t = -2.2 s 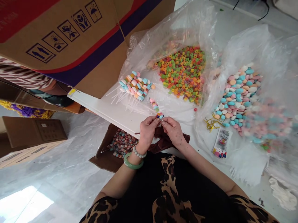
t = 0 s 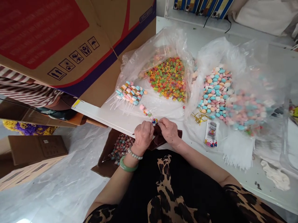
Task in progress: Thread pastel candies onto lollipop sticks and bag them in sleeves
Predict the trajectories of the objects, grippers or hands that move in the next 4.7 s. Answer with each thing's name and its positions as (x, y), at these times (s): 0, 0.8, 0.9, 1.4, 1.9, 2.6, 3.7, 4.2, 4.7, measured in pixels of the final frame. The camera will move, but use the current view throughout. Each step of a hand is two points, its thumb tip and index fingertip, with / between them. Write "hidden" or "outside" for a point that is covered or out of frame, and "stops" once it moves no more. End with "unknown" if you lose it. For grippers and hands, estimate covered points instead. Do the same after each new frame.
pastel candy skewer in printed clear sleeve: (148, 113) (144, 114) (144, 115) (145, 112) (141, 117) (139, 114) (144, 115) (141, 114) (139, 116)
left hand: (152, 124)/(152, 129) (151, 123)/(152, 125) (151, 123)/(152, 124) (152, 124)/(152, 128) (144, 116)/(144, 116) (142, 115)/(143, 114) (152, 124)/(150, 124) (152, 120)/(152, 121) (148, 116)/(150, 118)
right hand: (159, 123)/(158, 125) (154, 122)/(155, 126) (154, 122)/(156, 126) (152, 119)/(155, 126) (156, 119)/(154, 120) (151, 127)/(153, 130) (154, 125)/(154, 128) stops

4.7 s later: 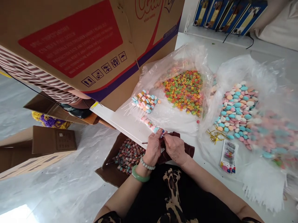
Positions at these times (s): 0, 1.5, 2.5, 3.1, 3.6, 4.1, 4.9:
pastel candy skewer in printed clear sleeve: (152, 126) (160, 131) (196, 136) (192, 125) (186, 128) (185, 129) (196, 146)
gold twist tie: hidden hidden hidden (220, 131) (179, 136) (180, 139) (181, 144)
left hand: (162, 129)/(163, 131) (175, 135)/(175, 137) (190, 146)/(185, 149) (187, 134)/(182, 138) (184, 137)/(179, 142) (181, 137)/(178, 142) (186, 148)/(181, 153)
right hand: (165, 138)/(163, 141) (171, 142)/(168, 144) (220, 139)/(214, 136) (220, 135)/(214, 133) (184, 139)/(180, 142) (182, 141)/(182, 138) (180, 153)/(178, 143)

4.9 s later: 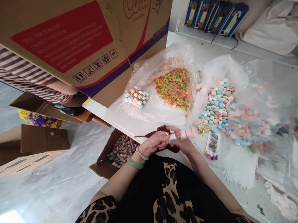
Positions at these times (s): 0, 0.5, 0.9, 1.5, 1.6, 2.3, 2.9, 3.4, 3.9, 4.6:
pastel candy skewer in printed clear sleeve: (181, 134) (164, 136) (151, 138) (130, 147) hidden hidden hidden hidden hidden hidden
gold twist tie: (168, 134) (162, 127) (158, 123) hidden hidden hidden hidden hidden hidden hidden
clear printed candy sleeve: (212, 146) (212, 146) (212, 146) (212, 146) (212, 146) (212, 144) (231, 152) (171, 131) (155, 123) (153, 125)
left hand: (171, 136)/(168, 141) (160, 131)/(161, 136) (153, 125)/(162, 136) (127, 149)/(125, 153) (118, 141)/(116, 145) (165, 136)/(163, 139) (181, 144)/(178, 148) (175, 126)/(171, 129) (158, 121)/(155, 122) (147, 113)/(147, 116)
right hand: (167, 141)/(165, 133) (164, 133)/(164, 136) (159, 130)/(158, 133) (148, 139)/(149, 141) (148, 132)/(148, 134) (213, 146)/(218, 145) (235, 150)/(230, 148) (172, 132)/(174, 132) (157, 126)/(160, 129) (156, 125)/(160, 131)

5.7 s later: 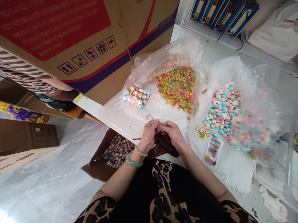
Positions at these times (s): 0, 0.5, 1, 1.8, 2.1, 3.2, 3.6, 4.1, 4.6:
clear printed candy sleeve: (157, 125) (151, 124) (140, 120) (108, 117) (111, 117) (139, 115) (141, 116) (145, 116) (148, 114)
pastel candy skewer: hidden hidden hidden (128, 96) (145, 105) (162, 126) (157, 128) (156, 125) (156, 123)
left hand: (159, 120)/(160, 124) (157, 121)/(155, 123) (144, 119)/(145, 124) (115, 116)/(115, 118) (117, 116)/(117, 117) (145, 115)/(145, 117) (144, 117)/(144, 118) (146, 117)/(148, 118) (154, 120)/(155, 122)
right hand: (161, 127)/(163, 129) (158, 125)/(160, 129) (150, 122)/(152, 126) (126, 100)/(128, 102) (143, 118)/(146, 122) (177, 138)/(172, 136) (170, 138)/(168, 139) (167, 138)/(165, 137) (163, 135)/(161, 137)

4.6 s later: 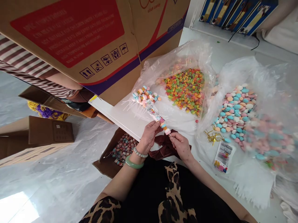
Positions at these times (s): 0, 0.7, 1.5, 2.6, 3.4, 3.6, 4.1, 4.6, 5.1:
clear printed candy sleeve: (155, 115) (152, 115) (156, 115) (164, 121) (164, 120) (162, 121) (161, 119) (166, 122) (169, 119)
pastel candy skewer: (163, 125) (160, 124) (161, 121) (166, 125) (164, 121) (163, 121) (161, 120) (166, 122) (169, 119)
left hand: (161, 121)/(162, 123) (153, 117)/(155, 114) (159, 121)/(163, 122) (169, 124)/(171, 125) (162, 120)/(167, 123) (158, 117)/(163, 119) (161, 117)/(164, 119) (174, 130)/(170, 134) (179, 131)/(179, 133)

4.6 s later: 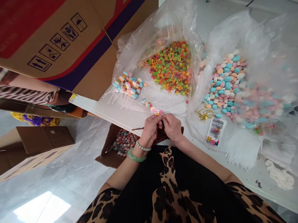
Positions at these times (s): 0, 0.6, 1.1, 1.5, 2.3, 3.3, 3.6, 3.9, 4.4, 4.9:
clear printed candy sleeve: (153, 108) (154, 104) (152, 103) (158, 108) (171, 111) (173, 106) (177, 106) (175, 108) (168, 105) (167, 104)
pastel candy skewer: (153, 108) (155, 105) (153, 104) (158, 108) (171, 112) (172, 107) (176, 107) (175, 109) (167, 106) (166, 105)
gold twist tie: hidden hidden hidden hidden hidden (217, 97) (216, 101) (172, 117) (164, 117) (163, 115)
left hand: (162, 115)/(159, 119) (166, 114)/(167, 117) unknown
right hand: (164, 119)/(162, 122) (168, 120)/(161, 117) (165, 116)/(165, 121) (165, 121)/(166, 127) (178, 121)/(180, 124) (218, 100)/(215, 99) (217, 103)/(211, 102) (175, 115)/(175, 120) (168, 117)/(167, 120) (166, 117)/(163, 120)

